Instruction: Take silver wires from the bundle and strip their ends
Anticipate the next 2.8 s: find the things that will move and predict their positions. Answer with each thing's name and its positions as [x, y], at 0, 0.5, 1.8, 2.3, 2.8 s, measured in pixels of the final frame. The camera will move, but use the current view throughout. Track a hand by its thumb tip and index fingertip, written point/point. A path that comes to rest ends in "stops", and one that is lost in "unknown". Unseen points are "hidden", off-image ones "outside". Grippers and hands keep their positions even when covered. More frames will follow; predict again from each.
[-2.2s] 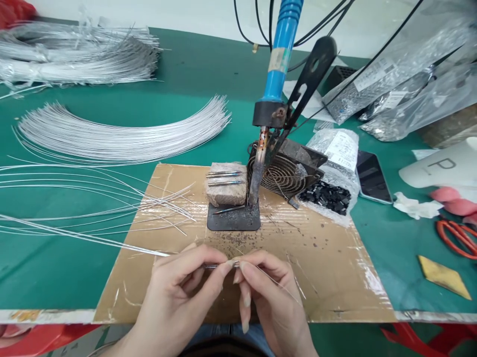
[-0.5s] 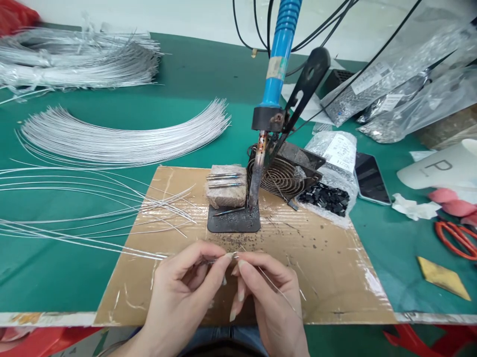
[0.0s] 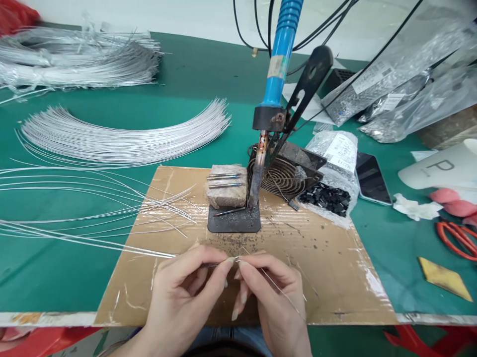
right hand: [243, 263]/[236, 270] [244, 266]/[240, 273] [247, 266]/[244, 278] [246, 265]/[241, 279] [245, 262]/[239, 271]

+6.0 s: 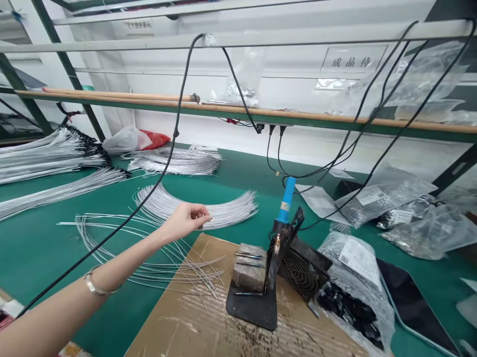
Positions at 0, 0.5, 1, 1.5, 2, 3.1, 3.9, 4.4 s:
pair of silver wires: [168, 222] [168, 267] [168, 281] [166, 273] [169, 270] [183, 283] stops
left hand: [215, 218]/[208, 224] [208, 325]/[193, 338] [224, 343]/outside [228, 354]/[232, 347] outside [251, 340]/outside [249, 344]/outside [250, 346]/outside

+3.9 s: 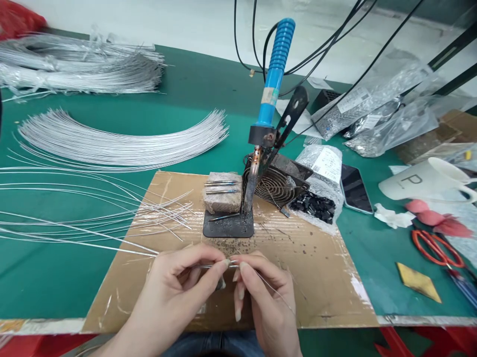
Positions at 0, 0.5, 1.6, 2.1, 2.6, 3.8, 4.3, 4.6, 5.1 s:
left hand: [225, 264]/[227, 273] [225, 265]/[227, 274] [228, 269]/[225, 287] [227, 268]/[225, 285] [225, 265]/[224, 281] [229, 264]/[228, 279] [230, 264]/[228, 278] [228, 262]/[226, 277] [224, 262]/[225, 275]
right hand: [243, 265]/[232, 260] [242, 267]/[234, 262] [242, 269]/[235, 278] [243, 271]/[234, 278] [243, 266]/[235, 274] [252, 266]/[236, 261] [252, 267]/[235, 262] [250, 264]/[236, 260] [241, 266]/[234, 268]

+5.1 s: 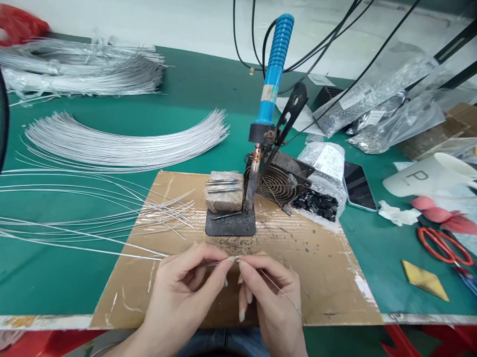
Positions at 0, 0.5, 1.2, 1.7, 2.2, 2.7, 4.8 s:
fine thin metal wire: [279, 289] [281, 283] [283, 283] [278, 288] [282, 289] [294, 291] hidden
left hand: [226, 260]/[227, 272] [229, 264]/[230, 279] [227, 263]/[228, 277] [226, 261]/[229, 272] [228, 263]/[229, 276] [228, 265]/[228, 279] [188, 157]/[184, 152]
right hand: [243, 264]/[236, 266] [247, 266]/[242, 276] [248, 265]/[240, 273] [247, 262]/[239, 267] [247, 264]/[239, 275] [267, 260]/[249, 266] unknown

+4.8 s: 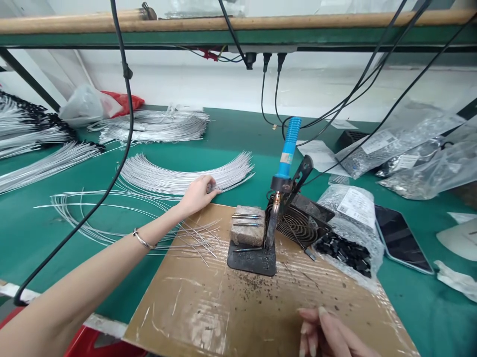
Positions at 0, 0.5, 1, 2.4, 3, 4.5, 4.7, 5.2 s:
pair of silver wires: [175, 199] [169, 192] [155, 220] [163, 253] [172, 256] [175, 255] stops
fine thin metal wire: hidden hidden hidden outside [304, 356] [298, 337] [298, 336] [300, 331]
left hand: [220, 189]/[217, 185] [216, 178]/[213, 180] [203, 258]/[191, 267] [235, 315]/[236, 308] [257, 303]/[250, 322] [250, 299]/[245, 319] [251, 300]/[245, 320] [254, 302]/[244, 325]

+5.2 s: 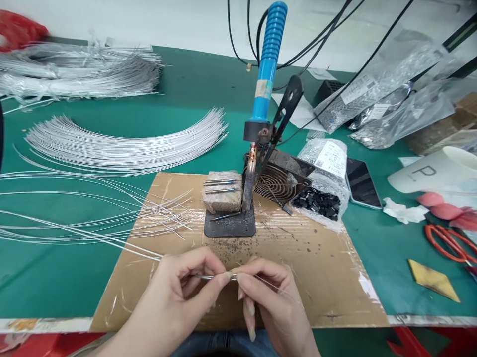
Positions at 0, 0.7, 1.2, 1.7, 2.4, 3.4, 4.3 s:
fine thin metal wire: [277, 288] [282, 296] [278, 292] [277, 293] [281, 296] [287, 287] [283, 291]
left hand: [230, 271]/[222, 293] [231, 266]/[224, 286] [226, 270]/[222, 284] [228, 265]/[225, 281] [240, 262]/[228, 280] [228, 271]/[224, 286] [226, 266]/[228, 278]
right hand: [240, 275]/[234, 285] [256, 269]/[237, 265] [243, 269]/[233, 270] [247, 265]/[237, 274] [252, 265]/[237, 265] [247, 272]/[244, 284] [251, 267]/[241, 273]

